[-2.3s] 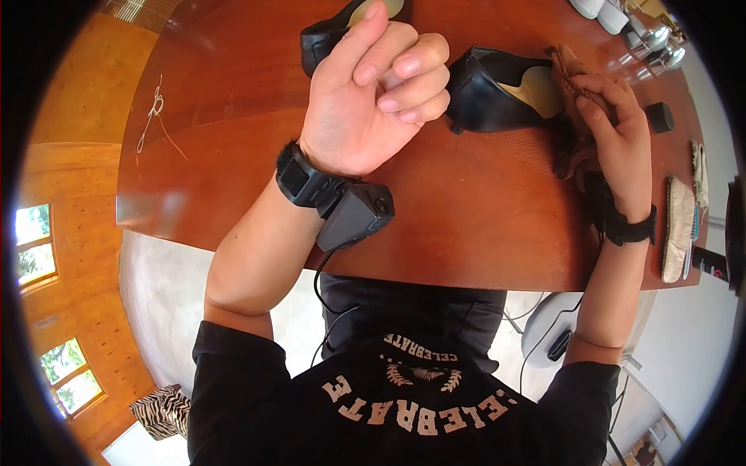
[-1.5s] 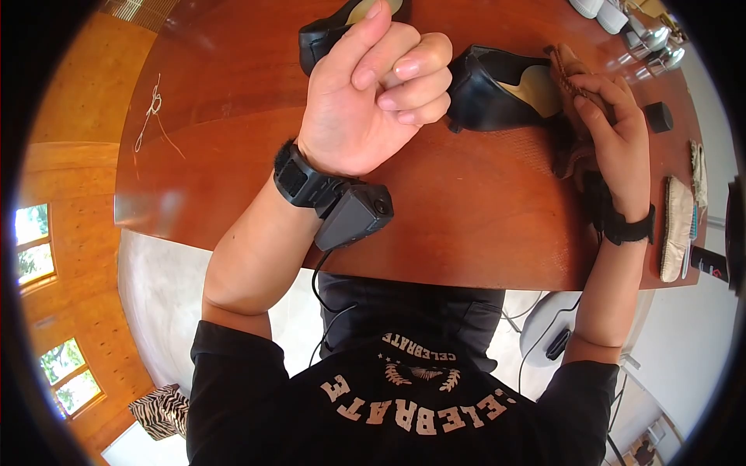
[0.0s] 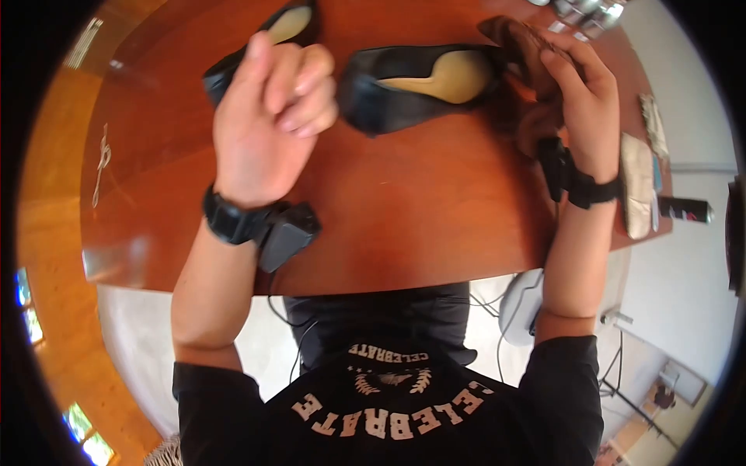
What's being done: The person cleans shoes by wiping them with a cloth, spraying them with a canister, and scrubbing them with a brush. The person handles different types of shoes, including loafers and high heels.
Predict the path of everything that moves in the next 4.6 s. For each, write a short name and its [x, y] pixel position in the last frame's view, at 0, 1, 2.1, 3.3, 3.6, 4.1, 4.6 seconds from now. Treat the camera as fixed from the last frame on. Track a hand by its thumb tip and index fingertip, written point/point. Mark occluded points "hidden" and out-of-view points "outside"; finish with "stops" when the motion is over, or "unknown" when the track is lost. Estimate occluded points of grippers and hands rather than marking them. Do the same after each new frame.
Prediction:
black high-heeled shoe: [417, 85] [425, 81] [418, 83] [399, 75] [401, 73] [409, 74] [428, 96]
brown cloth: [529, 75] [522, 72] [521, 79] [505, 83] [511, 83] [516, 89] [515, 90]
left hand: [252, 37]/[262, 107] [385, 102]/[381, 71] [318, 51]/[375, 68] [305, 48]/[369, 73] [307, 48]/[372, 72] [309, 48]/[373, 73] [366, 83]/[387, 77]
right hand: [546, 52]/[535, 38] [531, 71]/[527, 40] [526, 68]/[522, 36] [505, 78]/[508, 41] [512, 75]/[517, 41] [524, 74]/[525, 43] [522, 80]/[512, 51]

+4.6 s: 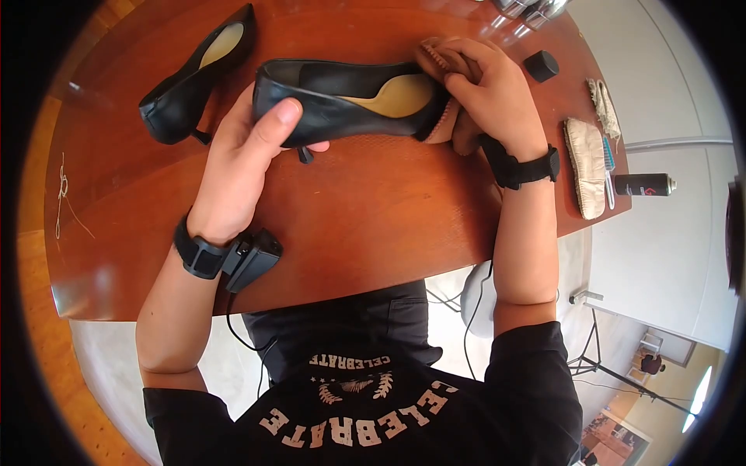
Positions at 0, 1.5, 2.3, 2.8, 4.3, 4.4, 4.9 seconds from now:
black high-heeled shoe: [352, 101] [373, 156] [354, 90] [331, 78] [291, 74] stops
brown cloth: [445, 85] [437, 90] [466, 77] [434, 92] [360, 131] [366, 130] [400, 109]
left hand: [282, 96]/[310, 87] [342, 199]/[368, 128] [309, 128]/[294, 71] [309, 115]/[284, 67] [241, 68]/[303, 60] [239, 66]/[304, 60] [245, 71]/[306, 65]
right hand: [452, 75]/[442, 47] [467, 87]/[437, 61] [487, 54]/[484, 30] [434, 86]/[426, 48] [369, 119]/[333, 88] [377, 107]/[343, 76] [403, 73]/[386, 37]

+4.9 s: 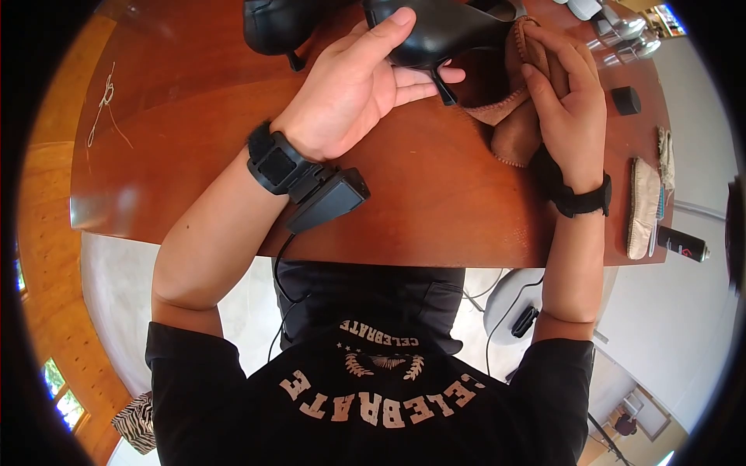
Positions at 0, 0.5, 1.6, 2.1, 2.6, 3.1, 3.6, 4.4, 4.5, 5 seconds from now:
black high-heeled shoe: [449, 29] [452, 33] [459, 43] [469, 47] [472, 50] [481, 58] stops
brown cloth: [519, 99] [514, 102] [556, 100] [582, 101] [577, 94] [578, 79] [583, 79] [567, 84] stops
left hand: [387, 4]/[441, 24] [395, 8]/[443, 26] [420, 42]/[433, 26] [436, 53]/[433, 30] [445, 62]/[441, 32] [462, 72]/[441, 28] [424, 43]/[411, 29] [479, 232]/[521, 146] [478, 229]/[524, 149] [477, 233]/[526, 164]
right hand: [529, 67]/[525, 28] [523, 70]/[521, 29] [591, 70]/[588, 28] [642, 76]/[624, 27] [640, 71]/[633, 38] [629, 74]/[638, 53] [628, 76]/[636, 64] [612, 74]/[630, 66] [610, 70]/[628, 61] [611, 71]/[624, 61]

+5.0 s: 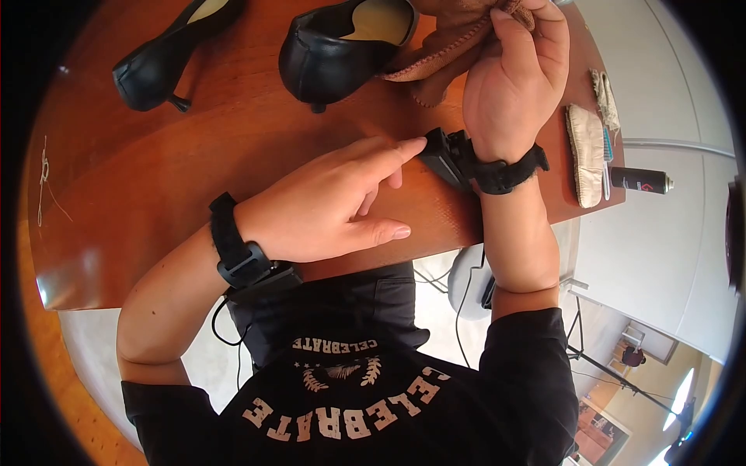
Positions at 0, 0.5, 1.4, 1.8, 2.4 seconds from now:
brown cloth: [450, 41] [454, 40] [446, 36] [409, 53] [428, 58]
left hand: [387, 228]/[425, 142] [388, 235]/[433, 142] [235, 79]/[227, 123] [279, 57]/[284, 24] [312, 72]/[314, 49]
right hand: [502, 13]/outside [508, 12]/outside [471, 7]/outside [420, 45]/[402, 12] [426, 50]/[415, 35]

